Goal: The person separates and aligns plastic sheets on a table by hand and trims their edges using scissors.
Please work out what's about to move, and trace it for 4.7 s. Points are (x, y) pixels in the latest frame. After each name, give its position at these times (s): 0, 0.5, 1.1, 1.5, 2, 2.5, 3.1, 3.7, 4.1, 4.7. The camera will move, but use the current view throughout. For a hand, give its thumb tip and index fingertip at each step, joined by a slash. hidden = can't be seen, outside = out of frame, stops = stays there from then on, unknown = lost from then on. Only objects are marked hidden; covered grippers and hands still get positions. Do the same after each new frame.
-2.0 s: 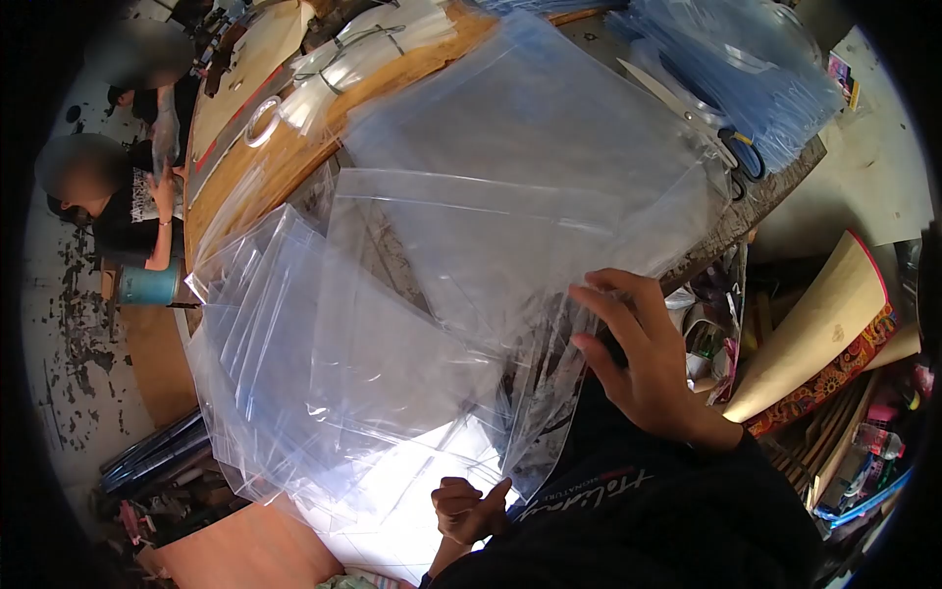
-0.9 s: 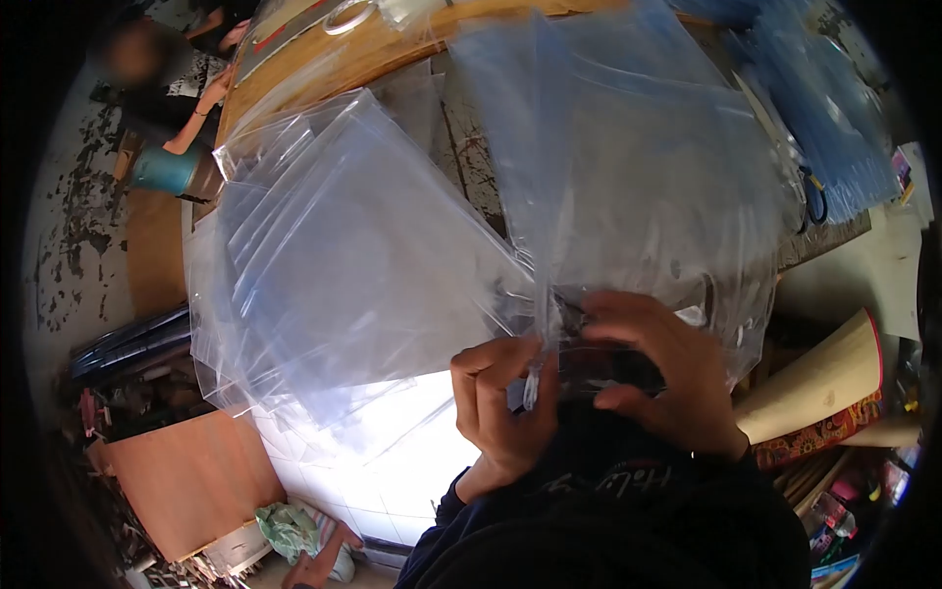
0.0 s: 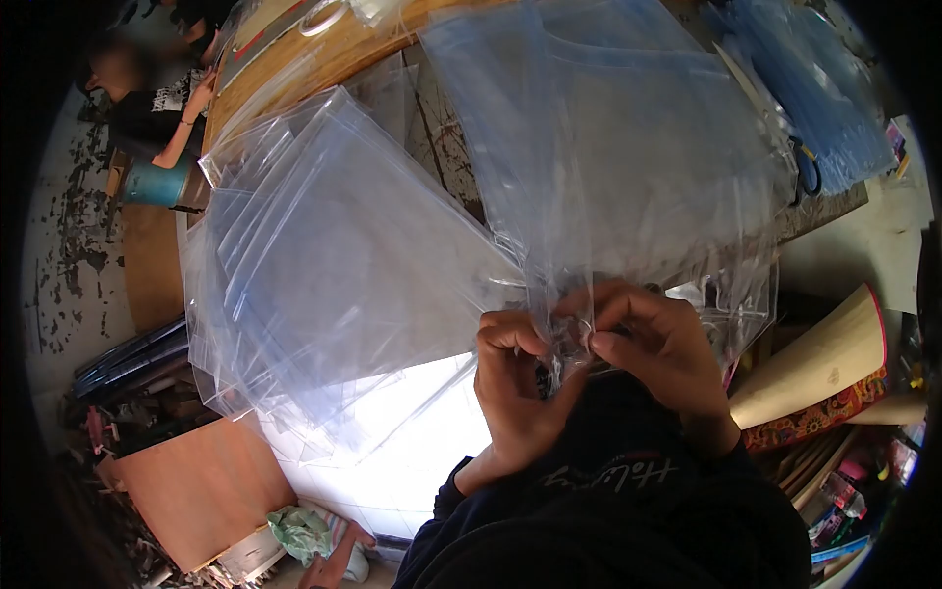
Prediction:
clear plastic bag: (640, 206) (625, 204) (622, 191) (622, 177) (59, 380) (600, 155) (587, 155) (572, 168) (568, 168) (564, 144)
large black-handled scissors: (786, 143) (786, 143) (786, 143) (786, 143) (786, 143) (790, 142) (787, 340) (717, 357) (708, 357) (735, 315)
left hand: (587, 360)/(538, 341) (576, 359)/(528, 337) (574, 365)/(526, 339) (529, 342)/(521, 310) outside/(172, 502) (666, 281)/(661, 217) (693, 270)/(686, 248) (690, 273)/(683, 248) (678, 273)/(686, 251) (500, 380)/(512, 322)
right hand: (595, 345)/(588, 333) (583, 340)/(574, 333) (577, 338)/(569, 330) (576, 336)/(573, 325) (318, 493)/(300, 459) (805, 189)/(810, 160) (775, 350)/(761, 324) (680, 415)/(698, 384) (673, 409)/(695, 377) (710, 375)/(716, 349)

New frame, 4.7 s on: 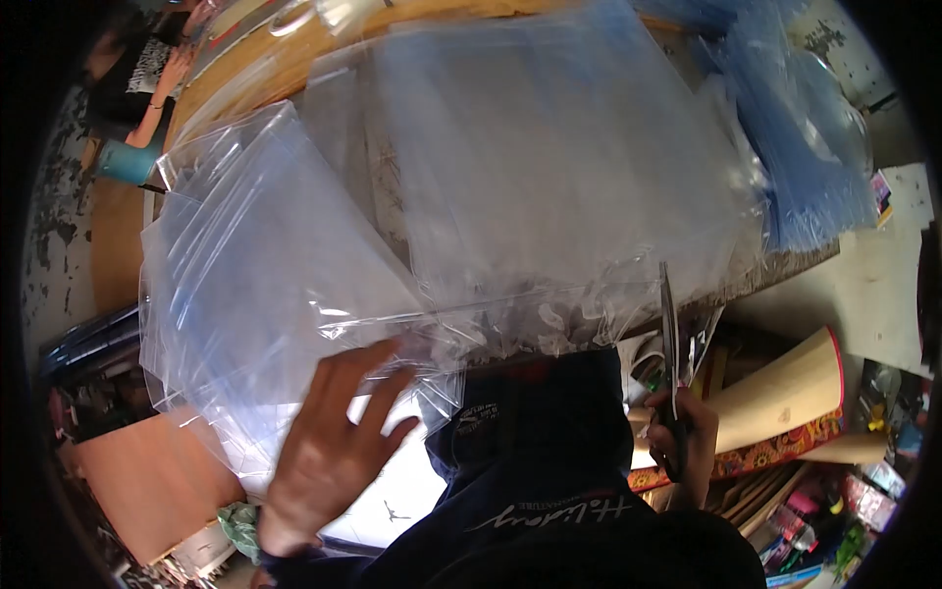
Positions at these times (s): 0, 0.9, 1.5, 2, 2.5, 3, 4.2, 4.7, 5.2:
clear plastic bag: (500, 191) (504, 162) (502, 164) (503, 160) (504, 159) (509, 151) (496, 160) stops
large black-handled scissors: (673, 375) (680, 354) (683, 353) (679, 342) (680, 345) (678, 352) (685, 335) stops
left hand: (415, 429)/(424, 380) (657, 245)/(644, 240) (664, 240)/(643, 240) (665, 236)/(640, 241) (663, 240)/(637, 241) (632, 258)/(633, 233) (637, 246)/(634, 227) (644, 224)/(648, 226) (647, 219)/(651, 224)
right hand: (639, 432)/(650, 404) (655, 418)/(661, 398) (657, 416)/(668, 398) (663, 411)/(663, 398) (658, 412)/(665, 400) (659, 419)/(664, 405) (669, 394)/(680, 376) (667, 392)/(684, 378) (676, 396)/(683, 378)

